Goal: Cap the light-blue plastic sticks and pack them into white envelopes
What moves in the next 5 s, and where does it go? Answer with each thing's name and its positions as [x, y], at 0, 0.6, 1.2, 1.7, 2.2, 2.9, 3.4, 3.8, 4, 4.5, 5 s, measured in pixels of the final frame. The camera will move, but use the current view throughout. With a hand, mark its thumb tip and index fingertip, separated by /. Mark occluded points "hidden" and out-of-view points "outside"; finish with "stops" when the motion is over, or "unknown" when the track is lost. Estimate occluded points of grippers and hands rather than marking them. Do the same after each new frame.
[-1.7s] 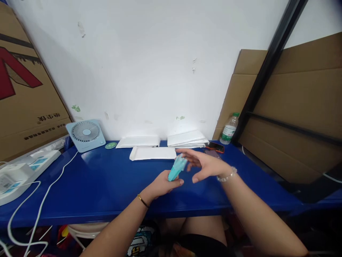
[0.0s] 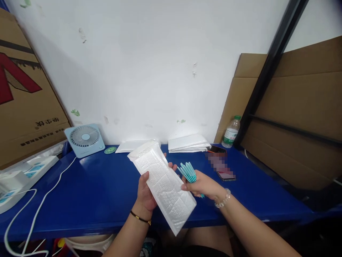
bunch of light-blue plastic sticks: [189, 175] [203, 114] [173, 142] [178, 136] hidden hidden hidden hidden hidden hidden hidden
white padded envelope: [162, 186] [179, 167] [180, 188] [176, 166] [179, 176] [188, 137] stops
white padded envelope: [128, 146] [128, 146] [128, 146] [128, 146] [128, 146] [128, 146] [137, 144] [145, 157] [151, 156] [152, 149] [143, 137]
bunch of light-blue plastic sticks: hidden hidden hidden hidden hidden hidden hidden hidden hidden [175, 166] [164, 170]
left hand: [149, 170]/[167, 160] [186, 180]/[189, 159] [183, 178]/[189, 164] [177, 171]/[184, 161] [178, 168]/[182, 164] [149, 156]/[154, 154] [149, 155]/[151, 156] [145, 151]/[147, 152] [151, 149]/[148, 147] [153, 140]/[147, 136] [155, 134]/[144, 123]
right hand: [183, 188]/[187, 185] [191, 110]/[186, 126] [173, 147]/[170, 147] [186, 133]/[184, 133] [191, 144]/[183, 138] [199, 134]/[200, 132] [158, 148]/[156, 148] [173, 168]/[167, 164] [171, 176]/[166, 155] [171, 175]/[169, 159] [169, 178]/[168, 164]

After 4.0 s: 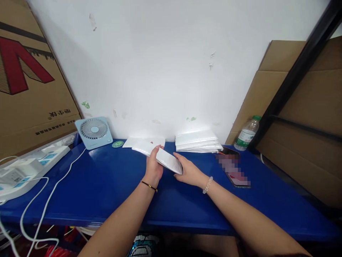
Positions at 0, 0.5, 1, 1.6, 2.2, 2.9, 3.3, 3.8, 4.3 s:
white padded envelope: [159, 156] [161, 147] [152, 134] [130, 166] stops
bunch of light-blue plastic sticks: hidden [185, 168] [172, 172] [182, 174] stops
left hand: [158, 146]/[155, 144] [161, 137]/[155, 133] [164, 131]/[153, 118] [166, 160]/[164, 155] [178, 172]/[176, 172] [176, 163]/[175, 160] [178, 168]/[176, 169] [175, 162]/[172, 165] [174, 164]/[173, 163]
right hand: [177, 177]/[174, 154] [178, 174]/[176, 158] [176, 178]/[175, 162] [194, 161]/[192, 160] [189, 170]/[188, 171] [194, 164]/[193, 163] [193, 169]/[193, 168] [195, 167]/[196, 165] [197, 162]/[197, 160]

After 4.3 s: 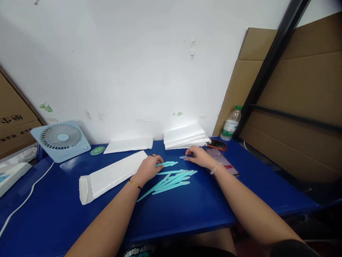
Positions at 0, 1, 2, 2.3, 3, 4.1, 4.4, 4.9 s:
left hand: [163, 165]/[163, 164] [164, 162]/[162, 165] [165, 168]/[163, 168] [163, 178]/[159, 175] [170, 170]/[168, 167] [168, 168]/[167, 166] [169, 167]/[167, 167] [168, 169]/[168, 173]
right hand: [187, 159]/[187, 157] [187, 162]/[190, 161] [191, 160]/[192, 160] [186, 160]/[187, 163] [188, 158]/[188, 158] [189, 157]/[191, 158] [193, 177]/[192, 173] [182, 170]/[183, 169]

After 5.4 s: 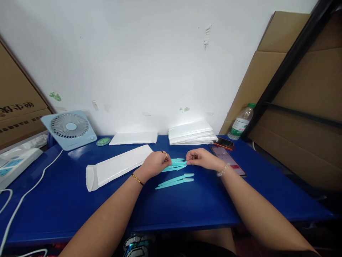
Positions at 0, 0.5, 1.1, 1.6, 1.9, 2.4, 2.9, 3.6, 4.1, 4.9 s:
left hand: [170, 163]/[168, 166] [170, 164]/[168, 162] [173, 165]/[171, 168] [169, 166]/[168, 164] [179, 170]/[176, 173] [172, 155]/[171, 163] [172, 156]/[170, 162] [178, 175]/[176, 174] [168, 164]/[168, 164] [174, 172]/[172, 172]
right hand: [188, 163]/[189, 163] [190, 177]/[190, 174] [189, 165]/[190, 165] [190, 180]/[189, 174] [185, 173]/[187, 173] [194, 150]/[190, 147] [191, 150]/[191, 153] [193, 164]/[190, 162] [191, 162]/[191, 162] [189, 170]/[188, 169]

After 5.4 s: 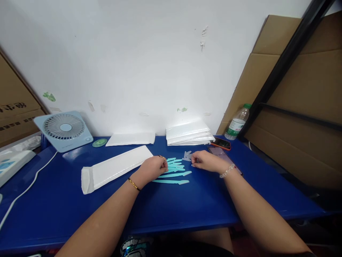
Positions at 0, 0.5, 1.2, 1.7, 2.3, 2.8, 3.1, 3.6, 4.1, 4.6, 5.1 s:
left hand: [167, 169]/[165, 170] [170, 162]/[167, 163] [168, 169]/[167, 169] [170, 172]/[169, 173] [168, 167]/[165, 170] [168, 165]/[166, 167] [170, 166]/[167, 169] [165, 166]/[164, 166] [165, 161]/[163, 162] [170, 165]/[167, 166] [167, 169]/[165, 167]
right hand: [193, 165]/[195, 166] [189, 152]/[189, 152] [197, 159]/[199, 159] [192, 153]/[192, 151] [189, 159]/[190, 160] [188, 158]/[188, 159] [184, 162]/[185, 163] [193, 158]/[192, 157] [186, 156]/[185, 158] [181, 162]/[181, 164] [195, 154]/[191, 153]

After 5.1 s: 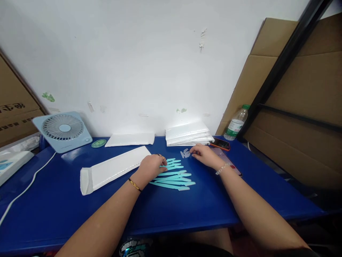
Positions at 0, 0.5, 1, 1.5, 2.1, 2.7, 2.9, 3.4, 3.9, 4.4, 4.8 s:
left hand: [166, 169]/[165, 167] [164, 166]/[163, 167] [166, 167]/[165, 168] [165, 167]/[164, 164] [164, 163]/[162, 164] [169, 168]/[165, 169] [165, 163]/[164, 162] [163, 163]/[162, 164] [164, 161]/[162, 162] [166, 161]/[163, 162] [163, 160]/[162, 158]
right hand: [194, 155]/[191, 153] [190, 162]/[189, 162] [183, 165]/[183, 165] [186, 154]/[181, 154] [186, 160]/[186, 160] [182, 165]/[182, 164] [193, 150]/[191, 150] [190, 153]/[188, 150] [188, 149]/[188, 151] [183, 157]/[181, 154] [191, 150]/[185, 148]

